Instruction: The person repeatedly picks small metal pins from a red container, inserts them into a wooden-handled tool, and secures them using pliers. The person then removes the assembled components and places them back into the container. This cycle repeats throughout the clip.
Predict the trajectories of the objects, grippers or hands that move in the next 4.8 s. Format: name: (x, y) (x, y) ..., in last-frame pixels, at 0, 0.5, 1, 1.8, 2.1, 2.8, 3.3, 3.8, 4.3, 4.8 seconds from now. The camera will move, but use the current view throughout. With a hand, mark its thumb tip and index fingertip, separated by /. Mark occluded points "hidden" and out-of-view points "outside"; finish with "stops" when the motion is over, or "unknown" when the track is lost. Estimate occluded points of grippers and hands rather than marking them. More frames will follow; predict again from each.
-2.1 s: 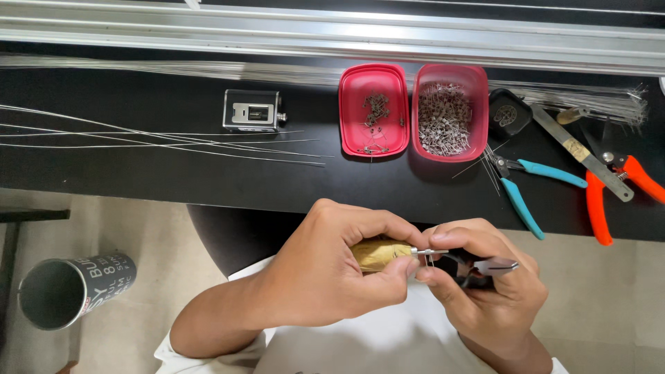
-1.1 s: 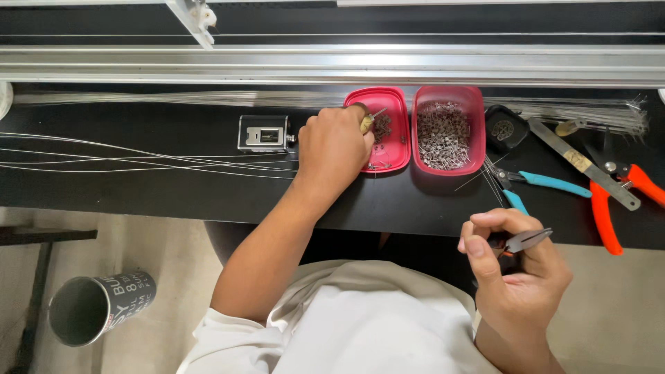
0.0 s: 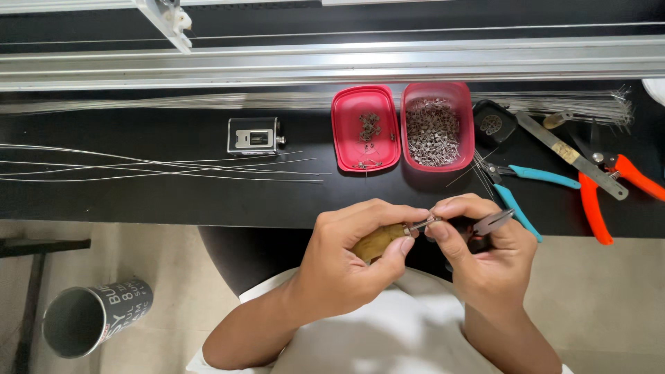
wooden-handled tool: (384, 239) (379, 231) (375, 233) (375, 231) (379, 234) (376, 225) (367, 126) (355, 115) (344, 115) (342, 133)
black-handled pliers: (482, 230) (451, 221) (413, 222) (410, 227) (415, 228) (437, 226) (456, 223) (451, 223) (451, 221) (455, 214)
small metal pin: (430, 220) (403, 220) (404, 217) (402, 218) (407, 223) (401, 217) hidden hidden hidden hidden
left hand: (406, 239)/(424, 215) (399, 227)/(408, 213) (391, 226)/(403, 212) (393, 226)/(403, 216) (400, 231)/(408, 220) (396, 225)/(405, 213) (367, 140)/(376, 104) (352, 124)/(344, 126) (350, 118)/(335, 133) (356, 128)/(361, 125)
right hand: (437, 223)/(443, 213) (435, 253)/(436, 185) (422, 234)/(409, 220) (417, 237)/(406, 228) (423, 237)/(410, 242) (441, 227)/(421, 234) (445, 251)/(429, 207) (442, 248)/(426, 207) (442, 246)/(426, 208) (437, 232)/(430, 200)

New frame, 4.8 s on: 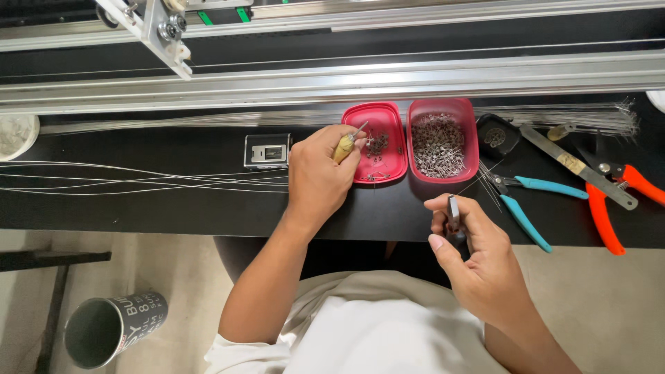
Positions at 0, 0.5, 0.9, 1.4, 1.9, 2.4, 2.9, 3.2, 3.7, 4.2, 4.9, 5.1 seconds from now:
wooden-handled tool: (345, 146) (347, 155) (339, 158) (368, 215) (369, 244) (370, 237) (367, 238) (403, 215) (362, 234) (371, 238) (376, 232) (379, 209)
black-handled pliers: (454, 221) (444, 212) (424, 192) (452, 197) (461, 218) (448, 227) (408, 230) (409, 231) (399, 226) (406, 231) (414, 226) (454, 217)
small metal pin: hidden hidden hidden hidden (420, 223) (400, 223) (399, 222) (396, 220) (392, 217) (399, 225) (405, 220) (406, 203)
left hand: (358, 141)/(363, 139) (351, 154)/(359, 140) (358, 149)/(362, 147) (400, 214)/(391, 188) (392, 242)/(404, 227) (389, 232)/(397, 218) (389, 231)/(396, 218) (387, 234)/(394, 215) (379, 227)/(389, 216) (389, 236)/(395, 221) (394, 232)/(402, 220) (398, 210)/(402, 202)
right hand: (438, 238)/(429, 208) (420, 215)/(419, 201) (401, 187)/(399, 176) (428, 196)/(427, 193) (428, 221)/(430, 218) (419, 248)/(430, 192) (415, 242)/(403, 227) (419, 241)/(401, 236) (409, 238)/(396, 225) (413, 238)/(406, 252) (423, 232)/(409, 240) (452, 225)/(441, 234)

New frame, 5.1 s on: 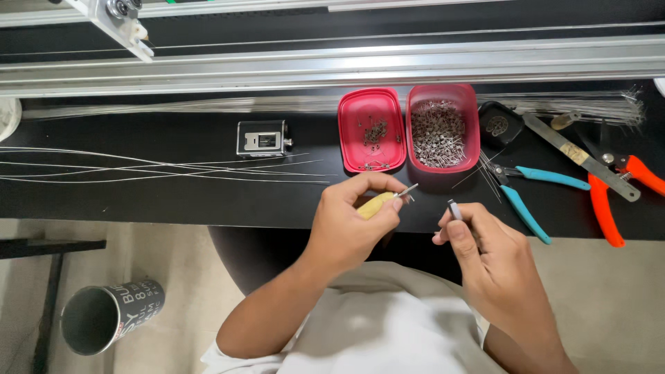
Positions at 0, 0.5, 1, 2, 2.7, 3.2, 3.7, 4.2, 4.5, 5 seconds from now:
wooden-handled tool: (378, 204) (354, 127) (358, 150) (392, 240) (383, 238) (381, 233) (378, 223) (378, 225) (385, 232) (385, 229)
black-handled pliers: (455, 213) (445, 221) (463, 214) (486, 212) (430, 223) (424, 219) (432, 214) (414, 217) (417, 221) (422, 220)
small metal pin: hidden hidden hidden (442, 212) (419, 218) (415, 216) (413, 206) (407, 208) (412, 216) (415, 216)
left hand: (398, 205)/(403, 197) (347, 142)/(342, 139) (389, 154)/(390, 147) (415, 236)/(432, 214) (405, 231)/(417, 213) (402, 228)/(417, 211) (398, 213)/(409, 203) (397, 219)/(408, 208) (406, 229)/(413, 215) (404, 229)/(414, 215)
right hand: (454, 221)/(441, 230) (437, 231)/(434, 243) (433, 220)/(435, 218) (448, 214)/(449, 207) (438, 236)/(417, 216) (431, 232)/(415, 217) (439, 225)/(419, 211) (422, 228)/(409, 217) (423, 230)/(412, 235) (431, 226)/(424, 249)

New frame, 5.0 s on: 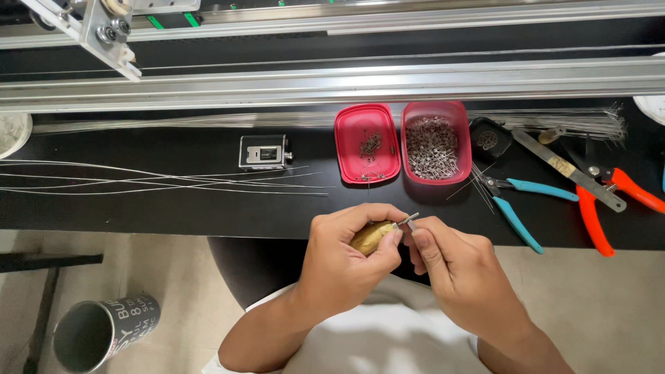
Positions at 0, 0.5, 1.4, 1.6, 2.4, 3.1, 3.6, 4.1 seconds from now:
wooden-handled tool: (374, 236) (367, 149) (355, 137) (349, 134) (374, 209) (381, 251) (376, 254) (397, 238)
black-handled pliers: (412, 228) (466, 230) (459, 227) (458, 226) (461, 226) (461, 228) (420, 237) (414, 240)
small metal pin: hidden hidden hidden hidden hidden (428, 232) (407, 237) hidden
left hand: (393, 236)/(403, 222) (373, 159)/(383, 121) (349, 143)/(343, 143) (346, 146)/(334, 143) (384, 204)/(391, 195) (406, 246)/(419, 229) (395, 248)/(402, 232) (391, 241)/(399, 229)
right hand: (420, 233)/(415, 257) (455, 249)/(440, 220) (451, 246)/(434, 222) (451, 245)/(434, 223) (425, 208)/(431, 200) (431, 232)/(425, 227) (432, 256)/(417, 238) (423, 251)/(406, 244)

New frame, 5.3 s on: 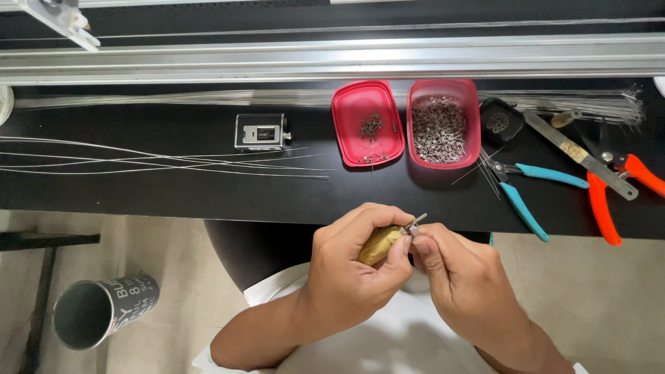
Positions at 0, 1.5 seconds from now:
wooden-handled tool: (383, 243) (359, 121)
black-handled pliers: (415, 232) (466, 215)
left hand: (400, 240)/(406, 222) (357, 131)/(367, 114)
right hand: (424, 243)/(416, 257) (462, 234)/(449, 181)

